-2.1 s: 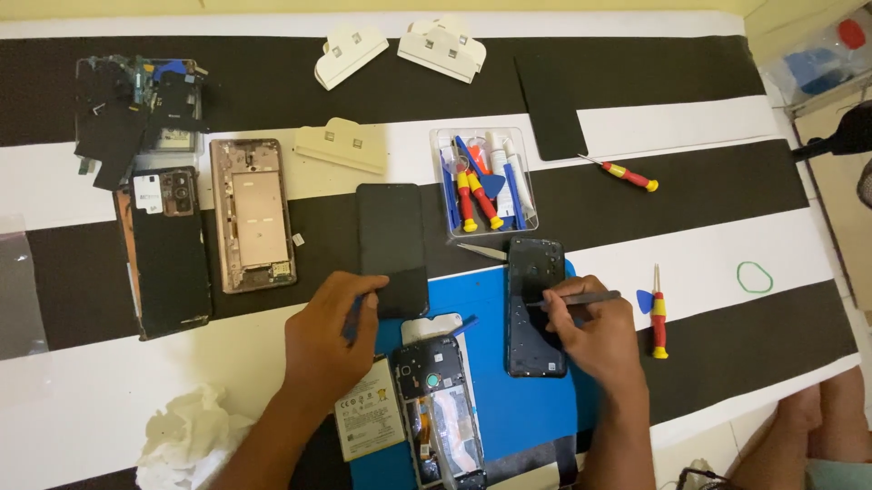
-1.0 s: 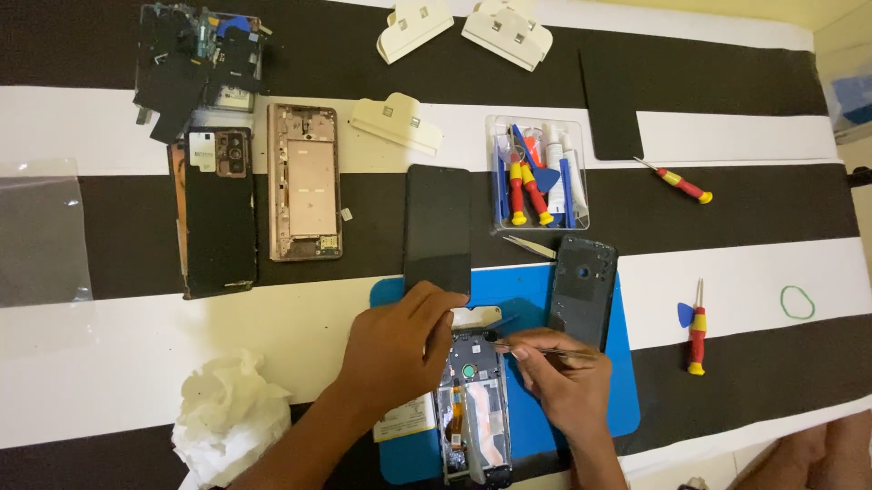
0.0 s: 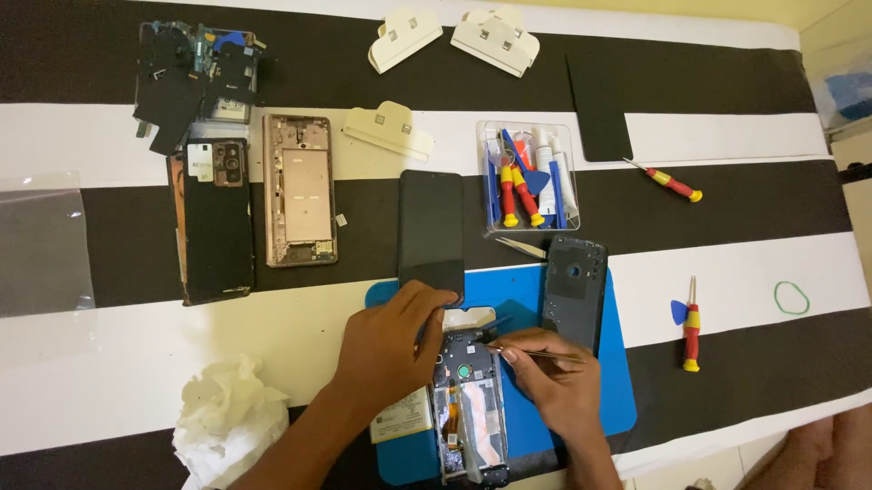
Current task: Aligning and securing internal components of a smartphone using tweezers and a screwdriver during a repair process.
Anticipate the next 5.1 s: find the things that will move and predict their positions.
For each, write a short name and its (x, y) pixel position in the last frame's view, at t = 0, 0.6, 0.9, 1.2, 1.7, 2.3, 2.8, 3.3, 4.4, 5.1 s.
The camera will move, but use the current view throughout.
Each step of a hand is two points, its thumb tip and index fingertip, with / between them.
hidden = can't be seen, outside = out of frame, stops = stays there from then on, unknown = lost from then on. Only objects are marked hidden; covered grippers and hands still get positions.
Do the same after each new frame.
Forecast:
metal tweezers: (541, 354) (539, 353) (538, 353) (560, 355) (663, 334) (616, 319) (609, 319) (609, 318) (543, 331) (539, 329)
right hand: (507, 353)/(501, 347) (506, 350)/(501, 348) (505, 350)/(502, 347) (537, 350)/(525, 346) (627, 323)/(620, 318) (590, 316)/(589, 307) (581, 316)/(579, 305) (580, 316)/(579, 306) (509, 334)/(502, 327) (509, 333)/(501, 325)

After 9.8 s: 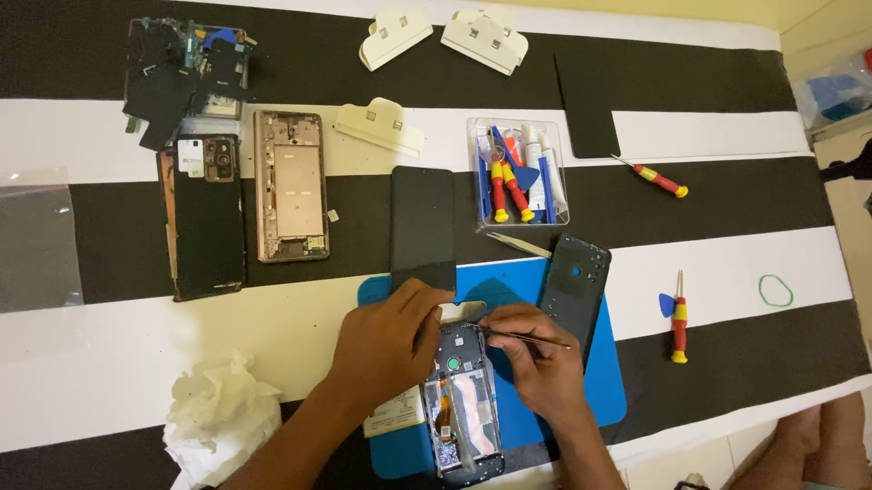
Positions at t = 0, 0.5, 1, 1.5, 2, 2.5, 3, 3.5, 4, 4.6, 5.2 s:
metal tweezers: (526, 338) (525, 334) (528, 334) (524, 335) (522, 323) (522, 320) (521, 319) (527, 319) (526, 319) (525, 319) (526, 333)
left hand: (440, 317)/(449, 295) (441, 317)/(448, 296) (440, 316)/(448, 295) (441, 316)/(449, 296) (441, 317)/(450, 296) (441, 318)/(448, 297) (445, 340)/(451, 319) (444, 337)/(453, 319) (446, 337)/(453, 322) stops
right hand: (495, 339)/(490, 327) (492, 334)/(486, 326) (498, 335)/(490, 327) (494, 333)/(486, 327) (493, 325)/(487, 325) (494, 321)/(486, 324) (494, 321)/(487, 323) (498, 322)/(492, 321) (497, 322)/(490, 324) (497, 324)/(490, 321) (496, 336)/(491, 328)

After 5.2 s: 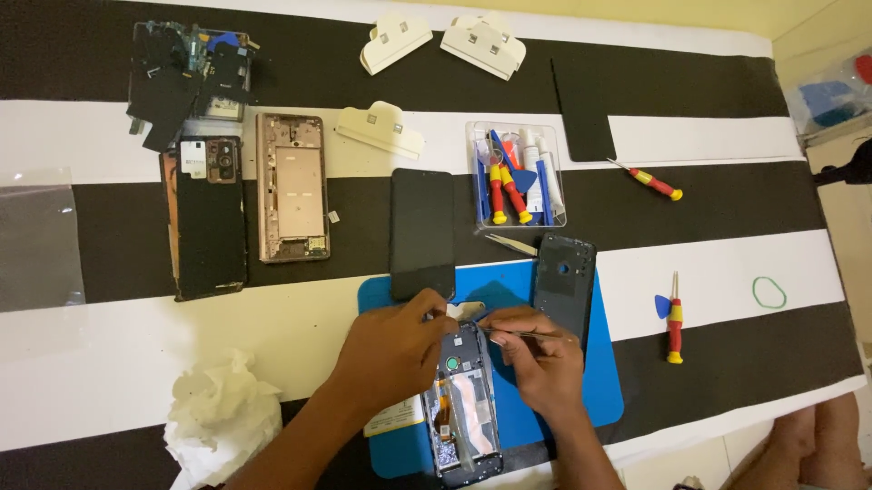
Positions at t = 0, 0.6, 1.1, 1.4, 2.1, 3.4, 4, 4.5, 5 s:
left hand: (446, 338)/(455, 328) (446, 337)/(454, 327) (445, 336)/(453, 325) (444, 336)/(453, 325) (447, 337)/(455, 324) (448, 346)/(456, 329) (467, 368)/(471, 335) (460, 357)/(467, 325) (456, 347)/(458, 327)
right hand: (495, 336)/(490, 329) (495, 336)/(490, 328) (495, 333)/(488, 332) (492, 328)/(487, 326) (493, 330)/(487, 326) (488, 332)/(484, 324) (502, 323)/(496, 333) (508, 324)/(505, 349) (509, 334)/(507, 330)

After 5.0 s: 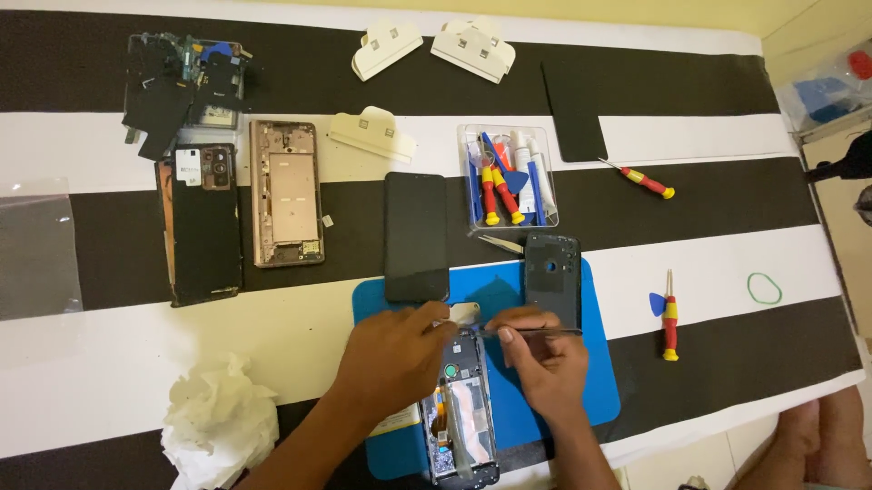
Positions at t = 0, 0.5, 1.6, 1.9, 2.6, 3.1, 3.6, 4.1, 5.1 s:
metal tweezers: (533, 332) (517, 334) (518, 333) (527, 329) (578, 313) (594, 299) stops
red and yellow screwdriver: (670, 318) (670, 318) (670, 318) (670, 318) (670, 318) (670, 318) (670, 316) (524, 318) (515, 311)
left hand: (450, 348)/(452, 327) (452, 353)/(456, 333) (447, 348)/(453, 335) (450, 358)/(455, 334) (448, 352)/(456, 321) (431, 333)/(445, 307) (431, 331)/(444, 306) (461, 349)/(466, 312) (448, 353)/(458, 331)
right hand: (502, 333)/(500, 329) (491, 337)/(492, 358) (488, 335)/(489, 353) (500, 330)/(497, 344) (563, 309)/(570, 296) (597, 300)/(613, 265) (666, 329)/(677, 334) (539, 311)/(533, 300) (508, 313)/(546, 270)

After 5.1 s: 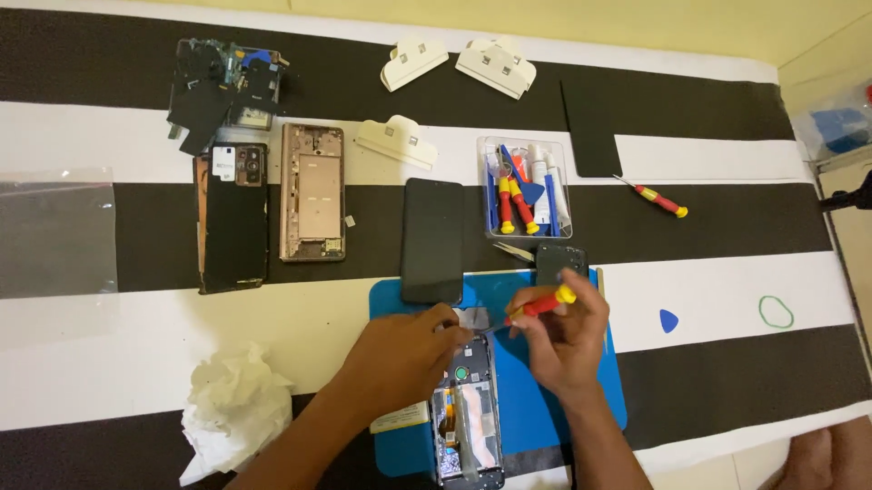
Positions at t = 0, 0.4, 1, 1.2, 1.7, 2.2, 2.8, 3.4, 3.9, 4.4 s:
right hand: (519, 318)/(558, 277) (504, 328)/(533, 283) (504, 323)/(533, 282) (501, 325)/(527, 283) (503, 322)/(529, 281) (505, 325)/(533, 285) (514, 318)/(545, 276) (507, 317)/(536, 276) stops

